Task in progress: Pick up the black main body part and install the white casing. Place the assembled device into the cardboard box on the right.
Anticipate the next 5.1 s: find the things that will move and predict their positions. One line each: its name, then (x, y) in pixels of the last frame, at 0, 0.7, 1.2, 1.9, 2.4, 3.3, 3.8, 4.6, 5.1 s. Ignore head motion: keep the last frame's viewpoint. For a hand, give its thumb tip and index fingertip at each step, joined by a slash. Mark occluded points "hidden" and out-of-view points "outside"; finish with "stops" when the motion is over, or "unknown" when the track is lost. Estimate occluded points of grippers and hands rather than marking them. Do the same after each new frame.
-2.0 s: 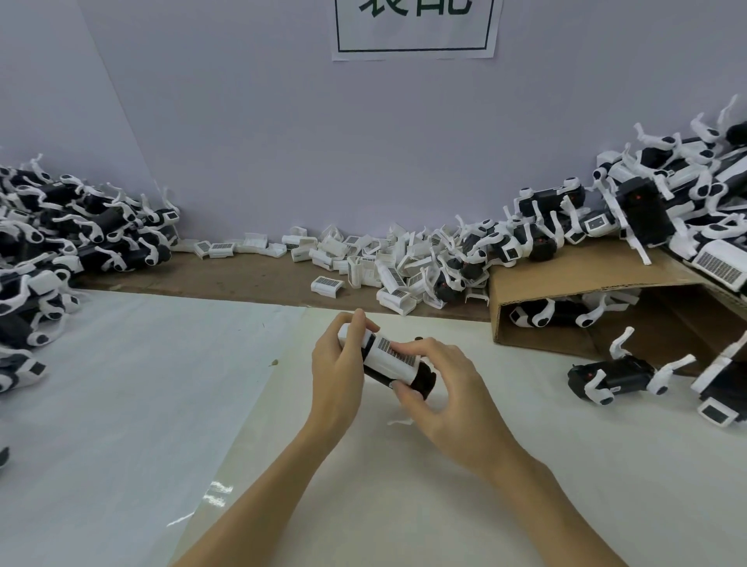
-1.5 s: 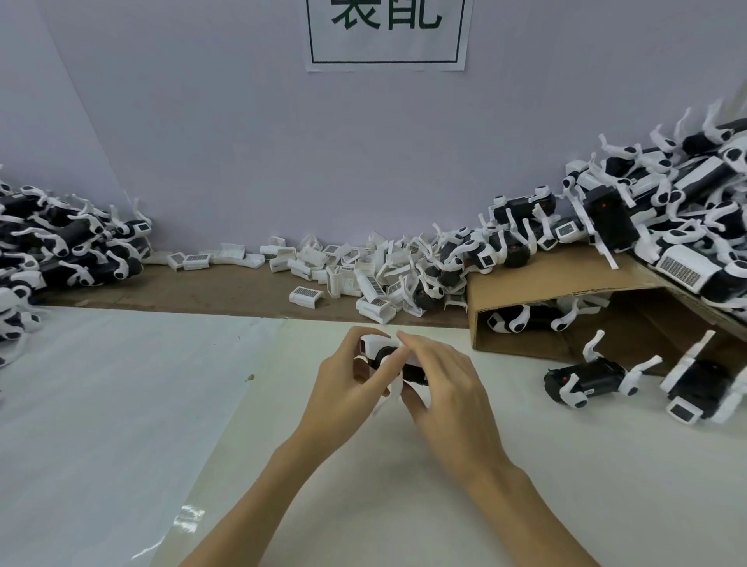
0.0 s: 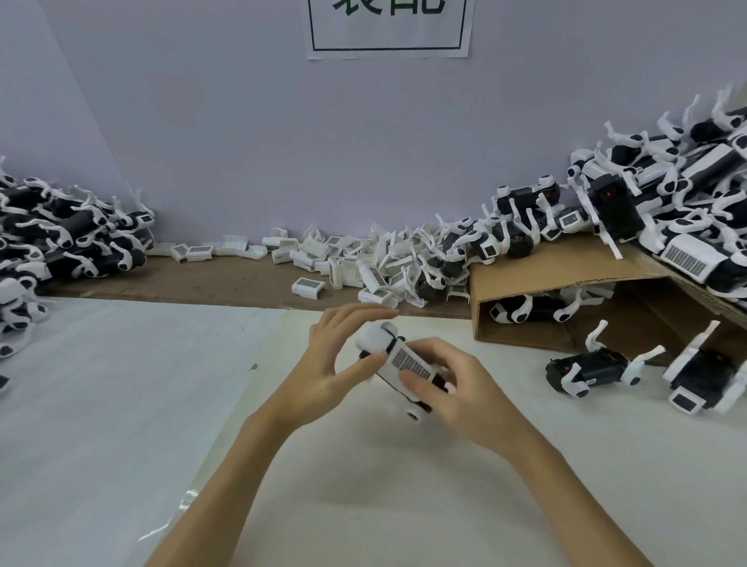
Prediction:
white casing with grille: (406, 365) (390, 365) hidden hidden hidden hidden hidden hidden hidden
black robot dog body with white legs: hidden hidden hidden hidden (143, 289) (402, 340) (415, 339) (401, 345) (379, 373)
left hand: (386, 351)/(394, 316) (383, 336)/(377, 314) (351, 329)/(353, 339) (64, 311)/outside (151, 273)/(162, 258) (381, 305)/(394, 324) (396, 343)/(395, 317) (378, 317)/(385, 306) (345, 305)/(376, 331)
right hand: (401, 373)/(397, 357) (402, 366)/(398, 368) (419, 328)/(411, 322) (326, 313)/(299, 319) (321, 312)/(291, 320) (432, 337)/(443, 322) (447, 337)/(439, 314) (423, 356)/(426, 334) (372, 414)/(385, 353)

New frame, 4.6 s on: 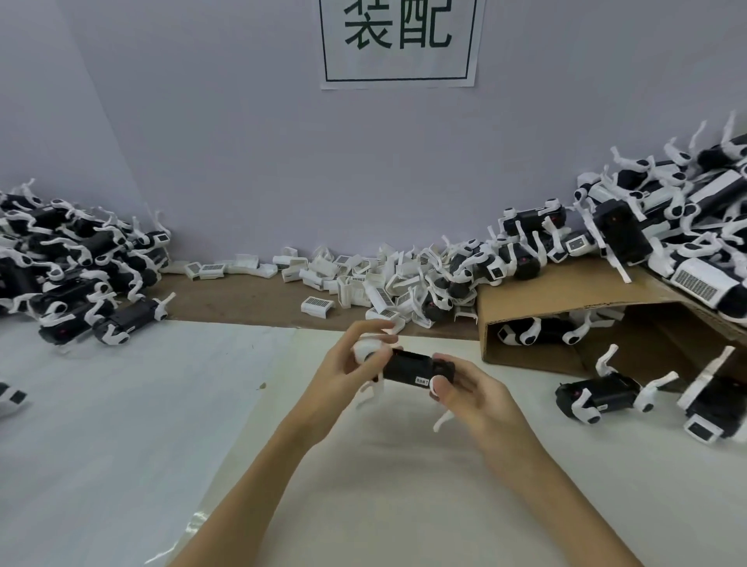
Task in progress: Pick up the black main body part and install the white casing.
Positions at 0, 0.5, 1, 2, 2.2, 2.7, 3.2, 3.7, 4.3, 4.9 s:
black robot dog body with white legs: (409, 367) (386, 396) (423, 381) (362, 382) (377, 374) (348, 341) (334, 332) (347, 332) (396, 378) (398, 384)
white casing with grille: (384, 319) (384, 319) (384, 319) (384, 319) (384, 319) (384, 320) (385, 321) (444, 346) (406, 364) (407, 373)
left hand: (386, 340)/(393, 328) (353, 329)/(383, 354) (407, 358)/(432, 343) (307, 308)/(354, 345) (321, 307)/(369, 346) (307, 311)/(346, 337) (321, 321)/(324, 336) (329, 328)/(332, 338) (380, 365)/(385, 350) (387, 345)/(390, 352)
right hand: (430, 380)/(433, 356) (379, 437)/(392, 375) (400, 415)/(415, 365) (368, 435)/(398, 382) (384, 420)/(410, 380) (412, 331)/(394, 331) (389, 345)/(389, 344) (458, 346)/(453, 340) (409, 374)/(406, 360) (407, 382)/(402, 374)

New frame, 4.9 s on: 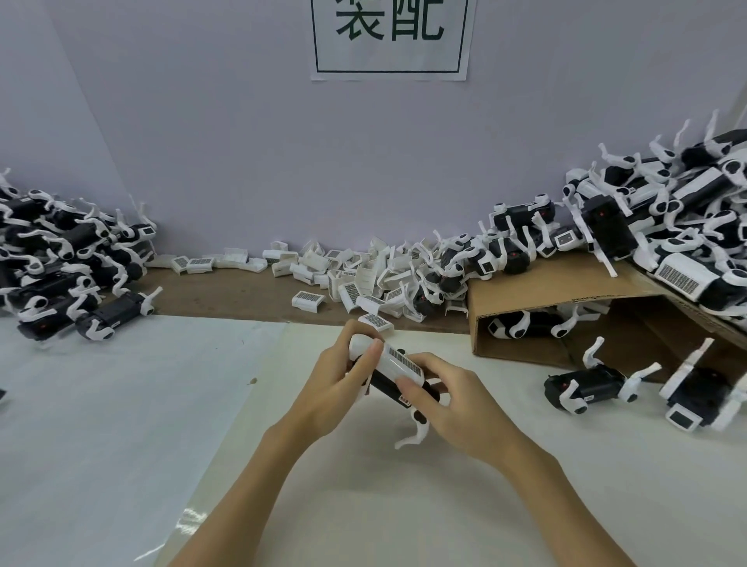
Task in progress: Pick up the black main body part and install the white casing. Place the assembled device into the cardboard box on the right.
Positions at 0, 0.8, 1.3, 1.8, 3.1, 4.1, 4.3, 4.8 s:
black robot dog body with white legs: (391, 376) (387, 381) (390, 372) (384, 375) (389, 379) (545, 186) (674, 174) hidden
white casing with grille: (399, 366) (395, 387) (395, 384) (395, 387) (391, 381) (542, 183) hidden hidden
left hand: (380, 338)/(383, 345) (396, 345)/(397, 342) (393, 366)/(395, 329) (392, 383)/(395, 339) (387, 363)/(392, 337) (324, 300)/(337, 293) (349, 317)/(374, 332) (352, 361)/(358, 359)
right hand: (399, 374)/(395, 367) (371, 404)/(409, 387) (396, 381)/(393, 367) (395, 386)/(391, 354) (389, 392)/(393, 379) (534, 218)/(560, 206) (591, 224)/(707, 174) (381, 373)/(376, 341)

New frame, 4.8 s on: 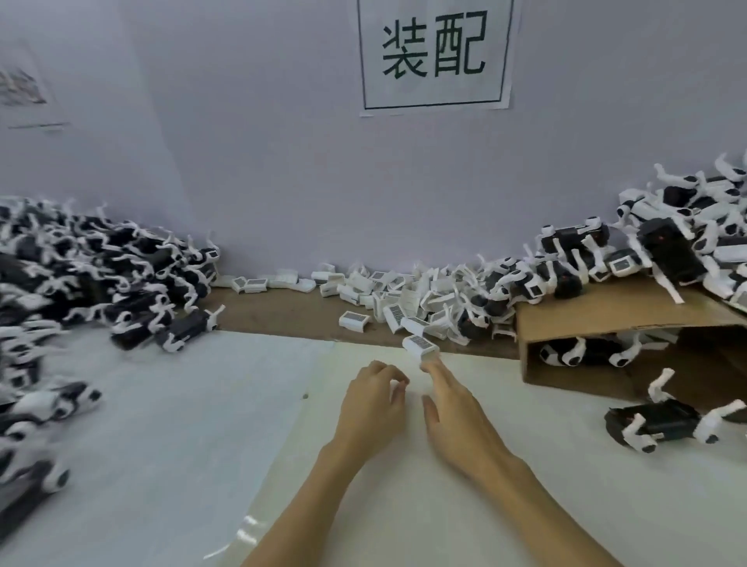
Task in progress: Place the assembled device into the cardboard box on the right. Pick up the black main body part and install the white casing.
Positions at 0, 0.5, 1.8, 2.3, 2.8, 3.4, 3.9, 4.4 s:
black robot dog body with white legs: (187, 327) (185, 321) (280, 331) (499, 402) (480, 391) (490, 385) (480, 385) (502, 410)
left hand: (398, 382)/(403, 380) (222, 335)/(216, 309) (280, 353)/(291, 350) (456, 409)/(464, 424) (451, 382)/(435, 348) (430, 392)/(445, 346) (432, 366)/(439, 366) (483, 439)/(478, 375)
right hand: (426, 395)/(422, 363) (411, 398)/(408, 364) (425, 395)/(419, 374) (509, 376)/(485, 383) (486, 385)/(473, 369) (491, 381)/(496, 347) (479, 399)/(476, 375) (481, 385)/(454, 403)

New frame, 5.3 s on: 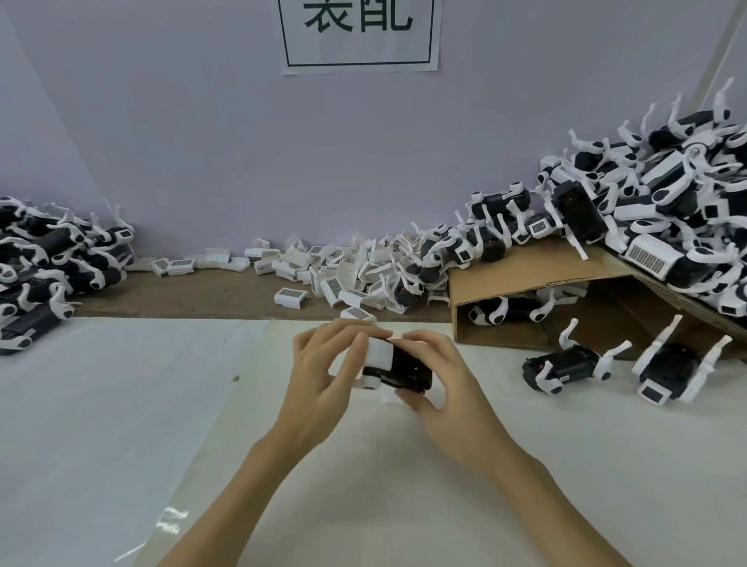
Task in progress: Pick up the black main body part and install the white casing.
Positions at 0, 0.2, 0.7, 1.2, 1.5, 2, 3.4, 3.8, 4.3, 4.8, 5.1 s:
black robot dog body with white legs: (391, 365) (376, 379) (352, 364) (386, 368) (367, 355) (367, 383) (302, 358) (334, 376) (364, 380) (383, 378) (380, 376)
white casing with grille: (357, 316) (357, 316) (357, 316) (357, 316) (357, 316) (357, 316) (364, 321) (403, 356) (395, 367) stops
left hand: (364, 333)/(388, 338) (368, 333)/(365, 345) (296, 303)/(338, 334) (358, 324)/(372, 357) (308, 298)/(358, 325) (321, 332)/(363, 350) (244, 333)/(282, 344) (278, 328)/(321, 357) (323, 319)/(358, 357) (374, 348)/(373, 329) (399, 398)/(381, 331)
right hand: (400, 390)/(391, 339) (378, 401)/(373, 346) (367, 397)/(380, 359) (414, 350)/(402, 398) (390, 390)/(394, 351) (372, 416)/(381, 358) (367, 348)/(359, 322) (397, 370)/(412, 340) (378, 386)/(389, 342) (394, 396)/(384, 353) (401, 400)/(385, 341)

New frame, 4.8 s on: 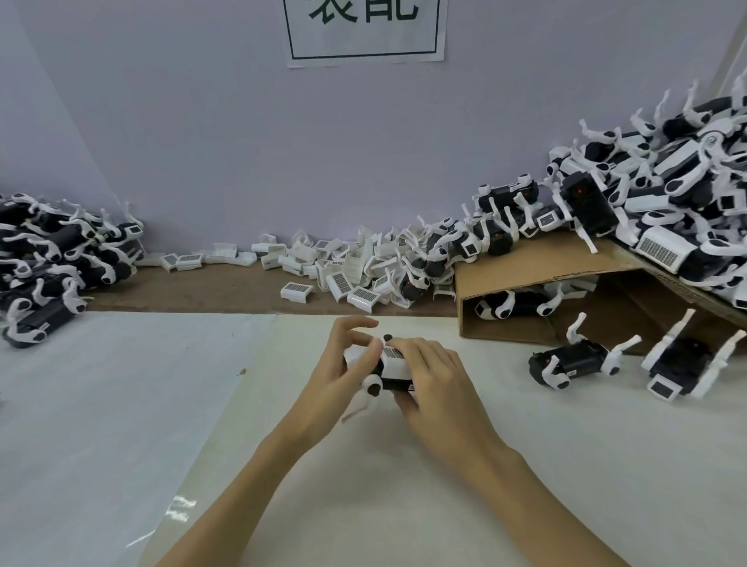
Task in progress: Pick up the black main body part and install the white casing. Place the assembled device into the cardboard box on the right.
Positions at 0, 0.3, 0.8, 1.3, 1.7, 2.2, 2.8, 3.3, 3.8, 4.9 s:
black robot dog body with white legs: (388, 372) (385, 370) (385, 373) (396, 371) (385, 357) (396, 342) hidden hidden hidden hidden
white casing with grille: (394, 361) (396, 365) (394, 368) (403, 372) (387, 357) (399, 343) hidden hidden hidden hidden
black robot dog body with white legs: (43, 320) (43, 320) (43, 320) (43, 320) (43, 320) (43, 320) (43, 320) (43, 320) (40, 307) (394, 339)
left hand: (378, 341)/(377, 323) (403, 391)/(385, 326) (406, 397)/(382, 318) (382, 400)/(390, 331) (381, 365)/(369, 310) (354, 331)/(361, 304) (375, 365)/(383, 380) (256, 320)/(259, 327) (68, 325)/(43, 318) (361, 346)/(380, 343)
right hand: (398, 390)/(389, 347) (405, 393)/(390, 335) (405, 394)/(384, 341) (410, 370)/(396, 337) (387, 373)/(395, 329) (413, 343)/(408, 333) (429, 303)/(431, 263) (342, 348)/(333, 318) (330, 351)/(323, 325) (427, 327)/(433, 316)

